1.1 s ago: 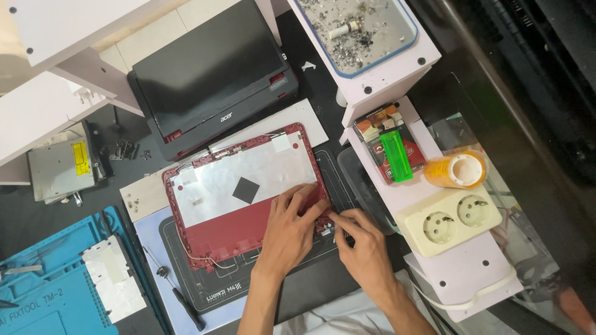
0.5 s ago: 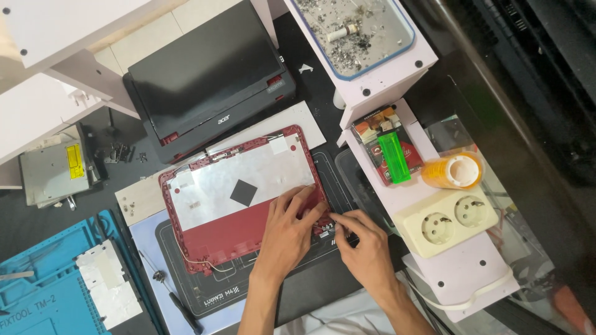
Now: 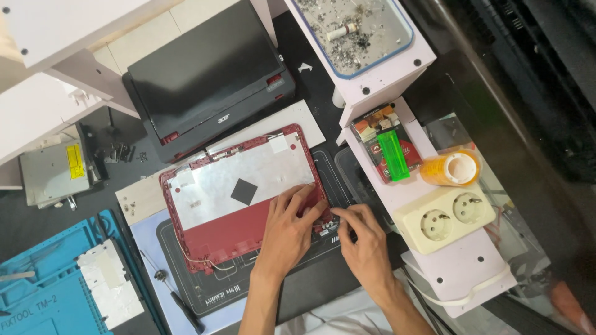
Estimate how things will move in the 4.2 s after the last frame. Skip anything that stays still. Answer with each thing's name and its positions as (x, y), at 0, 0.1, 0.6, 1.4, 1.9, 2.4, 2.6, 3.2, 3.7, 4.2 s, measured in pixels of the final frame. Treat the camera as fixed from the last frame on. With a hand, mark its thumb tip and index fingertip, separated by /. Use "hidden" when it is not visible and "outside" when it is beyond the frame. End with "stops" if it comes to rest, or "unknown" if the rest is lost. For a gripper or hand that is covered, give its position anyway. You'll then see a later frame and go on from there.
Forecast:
right hand: (342, 222)/(336, 209) (343, 220)/(338, 209) (343, 219)/(338, 207) (341, 220)/(335, 207) (342, 219)/(338, 206) (339, 220)/(338, 207) (337, 218)/(338, 210) (339, 213)/(341, 206) (340, 209)/(345, 207) (336, 215)/(340, 208)

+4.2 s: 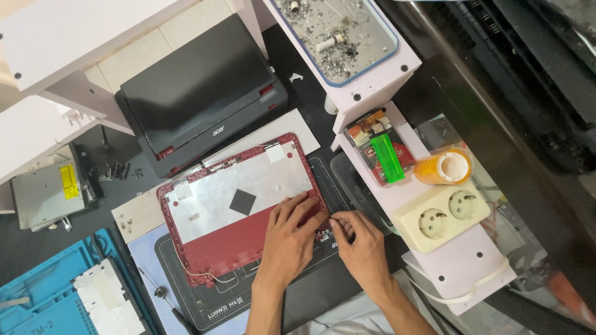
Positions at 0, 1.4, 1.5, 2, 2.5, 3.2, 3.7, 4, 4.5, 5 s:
thin laptop display cable: (326, 228) (325, 232) (324, 232) (316, 229) (313, 222) (313, 225) (315, 223) (315, 224) (312, 222) (309, 223)
left hand: (311, 230)/(323, 213) (326, 241)/(323, 228) (327, 243)/(323, 230) (317, 232)/(307, 232) (303, 225)/(300, 209) (301, 230)/(304, 221) (302, 230)/(308, 215) (298, 234)/(310, 218) (290, 239)/(303, 219) (290, 240)/(304, 223)
right hand: (333, 223)/(337, 216) (339, 231)/(333, 223) (340, 232)/(333, 223) (334, 232)/(332, 218) (333, 233)/(329, 219) (334, 235)/(325, 220) (335, 238)/(323, 224) (336, 237)/(323, 223) (334, 233)/(322, 218) (335, 238)/(317, 222)

